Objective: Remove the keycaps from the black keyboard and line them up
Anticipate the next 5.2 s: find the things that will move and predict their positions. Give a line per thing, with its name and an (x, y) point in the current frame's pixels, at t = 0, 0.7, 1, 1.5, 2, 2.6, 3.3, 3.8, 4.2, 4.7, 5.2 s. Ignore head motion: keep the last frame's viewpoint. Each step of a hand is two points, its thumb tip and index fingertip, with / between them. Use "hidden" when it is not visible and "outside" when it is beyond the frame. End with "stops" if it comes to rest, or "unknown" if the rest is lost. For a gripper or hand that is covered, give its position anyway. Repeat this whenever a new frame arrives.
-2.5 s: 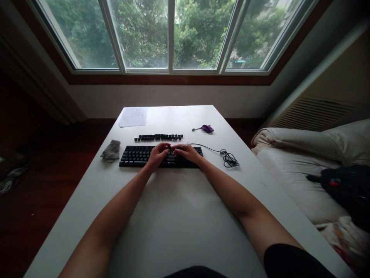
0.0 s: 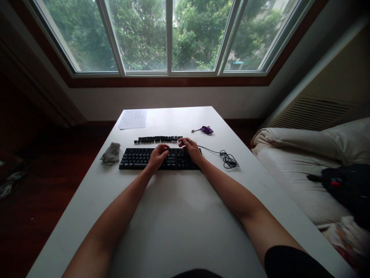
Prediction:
small metal keycap puller: (183, 145) (192, 141) (191, 142) (186, 143) (178, 151) stops
right hand: (185, 140)/(180, 141) (194, 135)/(190, 137) (193, 136)/(188, 139) (185, 142)/(182, 142) (179, 151)/(176, 150) (176, 156)/(173, 151) (176, 156)/(174, 152) (178, 153)/(176, 150) (178, 154)/(176, 151) stops

